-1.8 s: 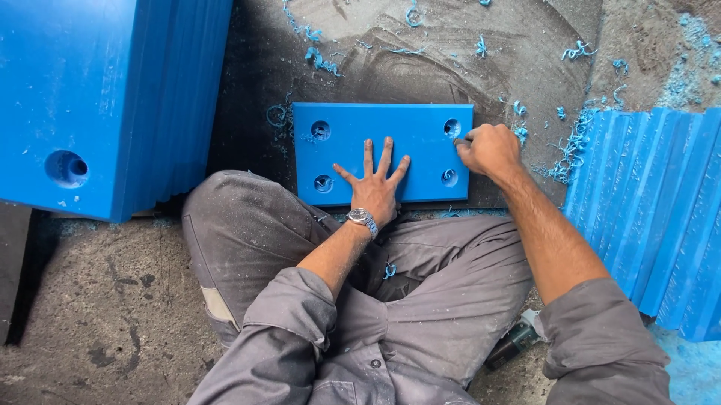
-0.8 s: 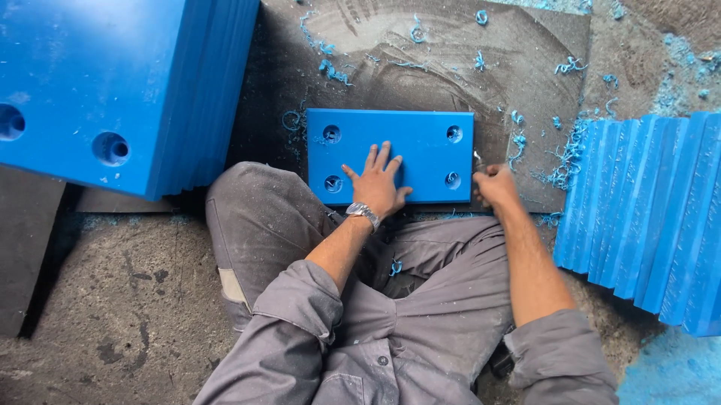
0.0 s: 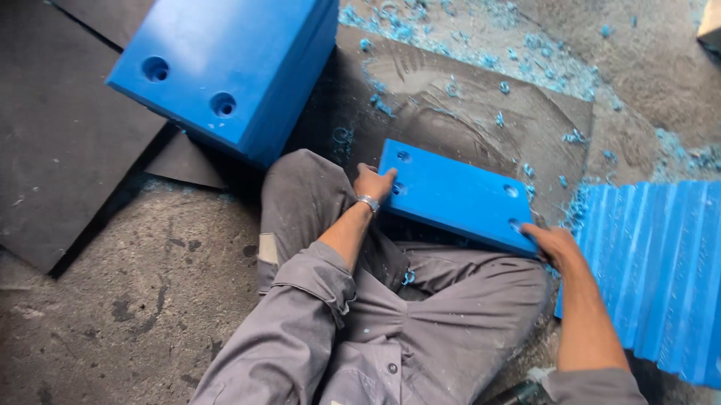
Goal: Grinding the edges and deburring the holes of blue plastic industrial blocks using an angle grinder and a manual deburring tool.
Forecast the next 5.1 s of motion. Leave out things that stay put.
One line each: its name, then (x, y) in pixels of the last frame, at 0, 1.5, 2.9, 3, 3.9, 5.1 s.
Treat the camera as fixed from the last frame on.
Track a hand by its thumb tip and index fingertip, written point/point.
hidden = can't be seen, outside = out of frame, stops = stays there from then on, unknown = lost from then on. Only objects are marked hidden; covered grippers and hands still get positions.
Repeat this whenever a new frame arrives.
blue plastic block with four holes: (456, 196) (291, 66) (258, 19) (253, 21) (244, 20) (244, 20)
manual deburring tool: hidden (426, 165) (415, 215) (416, 215) (445, 219) (457, 230)
left hand: (393, 171)/(370, 168) (231, 125)/(187, 133) (294, 118)/(273, 104) (293, 119)/(270, 105) (439, 193)/(435, 179) (453, 194)/(444, 189)
right hand: (523, 227)/(533, 244) (402, 172)/(401, 172) (402, 222)/(400, 226) (404, 219)/(402, 222) (461, 218)/(467, 213) (522, 344)/(538, 327)

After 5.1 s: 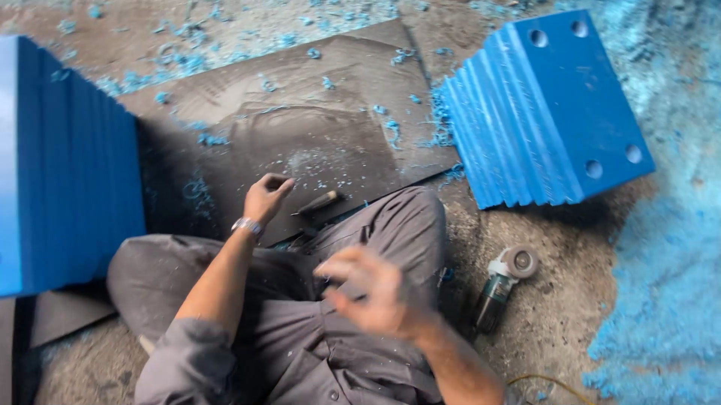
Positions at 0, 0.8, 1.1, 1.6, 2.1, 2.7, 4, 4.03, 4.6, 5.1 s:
blue plastic block with four holes: (581, 104) (578, 93) (482, 103) (263, 198) (293, 162) (325, 168) (296, 173) stops
angle grinder: (501, 286) (501, 286) (501, 286) (501, 286) (501, 286) (498, 284) (438, 186) (440, 188) (442, 180) (404, 186)
left hand: (291, 182)/(287, 183) (322, 217)/(319, 214) (297, 202)/(305, 200) (202, 208)/(215, 197) (250, 191)/(217, 178) (263, 193)/(233, 180) (267, 204)/(239, 189) stops
right hand: (329, 292)/(323, 270) (532, 151)/(586, 132) (512, 174)/(533, 154) (363, 187)/(338, 172) (406, 248)/(420, 230) (472, 294)/(503, 306) (422, 209)/(438, 188) (422, 210)/(438, 187) (425, 201)/(441, 179) (390, 217)/(413, 183)

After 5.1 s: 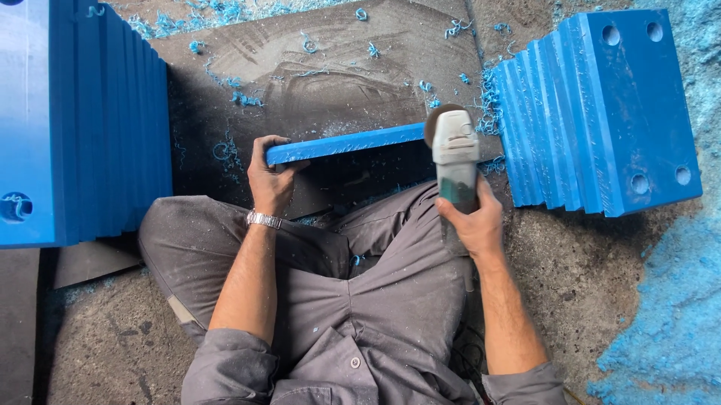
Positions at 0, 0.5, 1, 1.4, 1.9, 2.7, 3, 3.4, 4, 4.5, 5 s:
blue plastic block with four holes: (363, 141) (362, 141) (367, 137) (367, 139) (367, 135) (374, 134) (378, 134) (377, 139) (378, 138) (334, 131) (373, 142)
angle grinder: (455, 171) (474, 169) (349, 181) (421, 179) (383, 184) (345, 187) (289, 193) (362, 191) (541, 209) (496, 234) (496, 219)
left hand: (306, 159)/(283, 142) (306, 160)/(282, 142) (301, 160)/(283, 141) (302, 160)/(281, 140) (303, 158)/(282, 137) (295, 163)/(284, 134) (307, 156)/(284, 136) (297, 163)/(287, 141) (306, 159)/(291, 143) (367, 128)/(375, 97) (342, 158)/(317, 127)
right hand: (435, 201)/(465, 169) (449, 197)/(472, 171) (344, 219)/(371, 173) (404, 206)/(429, 177) (371, 216)/(400, 181) (340, 219)/(368, 177) (299, 229)/(320, 178) (363, 220)/(378, 187) (537, 216)/(537, 193) (479, 249)/(481, 227) (470, 233)/(487, 206)

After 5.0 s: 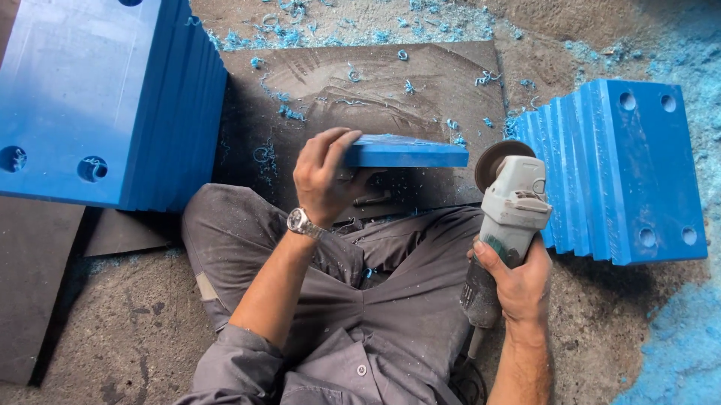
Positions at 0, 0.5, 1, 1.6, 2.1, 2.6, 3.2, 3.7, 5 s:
blue plastic block with four holes: (400, 152) (387, 160) (387, 162) (385, 159) (386, 154) (386, 158) (388, 160) (399, 152) (396, 164)
angle grinder: (505, 231) (496, 230) (488, 233) (416, 228) (383, 229) (511, 241) (395, 255) (541, 266) (512, 221)
left hand: (369, 164)/(354, 131) (368, 177)/(349, 154) (367, 181)/(351, 159) (365, 175)/(351, 155) (366, 174)/(348, 152) (364, 180)/(351, 157) (370, 187)/(353, 164) (368, 169)/(352, 140) (395, 166)/(403, 153)
right hand: (478, 245)/(495, 224) (468, 247)/(491, 224) (458, 249)/(485, 224) (387, 259)/(418, 221) (362, 261)/(393, 220) (486, 247)/(507, 228) (376, 287)/(396, 244) (530, 269)/(532, 254) (494, 220)/(507, 211)

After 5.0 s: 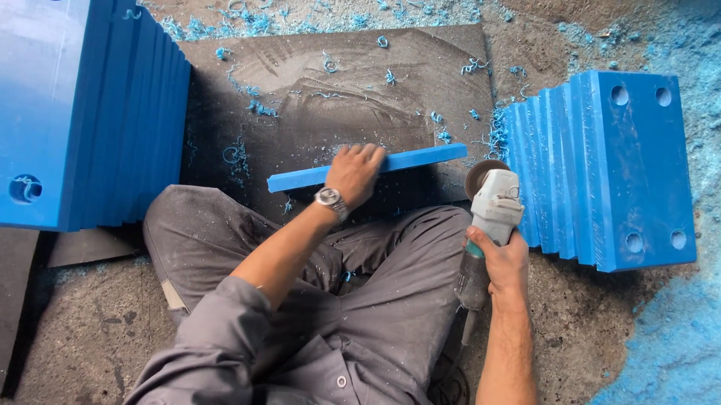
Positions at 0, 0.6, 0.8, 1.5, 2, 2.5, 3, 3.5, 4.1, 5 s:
blue plastic block with four holes: (370, 166) (366, 164) (363, 160) (361, 166) (360, 163) (362, 162) (368, 160) (368, 161) (369, 163) (379, 149)
angle grinder: (489, 230) (483, 217) (480, 214) (445, 203) (405, 199) (403, 201) (314, 201) (306, 202) (321, 215) (520, 257)
left hand: (368, 169)/(377, 155) (288, 173)/(284, 155) (293, 173)/(284, 154) (280, 176)/(284, 158) (280, 174)/(281, 156) (274, 176)/(281, 156) (279, 178)/(283, 150) (292, 170)/(283, 150) (284, 177)/(287, 151) (314, 158)/(301, 136)
right hand: (470, 230)/(485, 217) (465, 220)/(480, 208) (462, 214)/(476, 202) (423, 211)/(444, 201) (383, 213)/(407, 197) (381, 215)/(404, 197) (297, 220)/(322, 193) (287, 222)/(313, 194) (306, 232)/(323, 211) (515, 257)/(512, 244)

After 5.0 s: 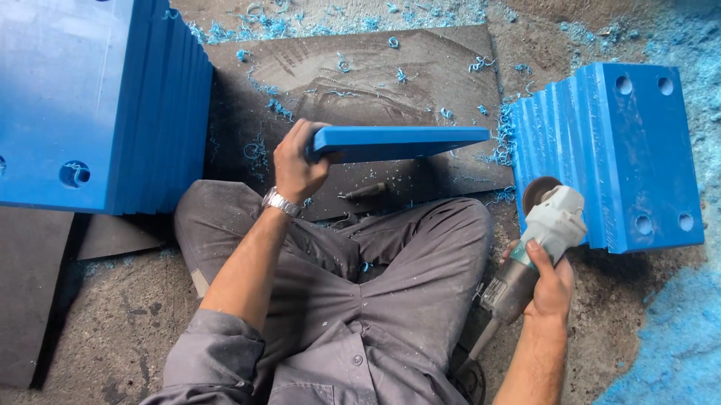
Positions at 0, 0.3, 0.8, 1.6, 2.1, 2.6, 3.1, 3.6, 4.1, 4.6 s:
blue plastic block with four holes: (400, 142) (364, 133) (375, 138) (379, 147) (375, 148) (373, 147) (371, 142) (366, 143) (366, 147) (367, 153)
angle grinder: (536, 247) (518, 257) (481, 243) (482, 215) (466, 213) (469, 214) (394, 218) (365, 230) (491, 236) (367, 262)
left hand: (338, 151)/(327, 130) (393, 137)/(402, 114) (354, 155)/(324, 121) (338, 168)/(338, 146) (343, 169)/(337, 150) (344, 168)/(335, 149) (347, 168)/(335, 147) (352, 170)/(334, 145) (347, 176)/(340, 154) (358, 190)/(344, 154)
right hand: (531, 246)/(528, 236) (505, 269)/(506, 244) (459, 261)/(466, 238) (457, 228)/(475, 206) (440, 230)/(460, 209) (437, 231)/(456, 212) (371, 246)/(398, 206) (349, 259)/(371, 218) (471, 245)/(483, 225) (350, 294)/(366, 253)

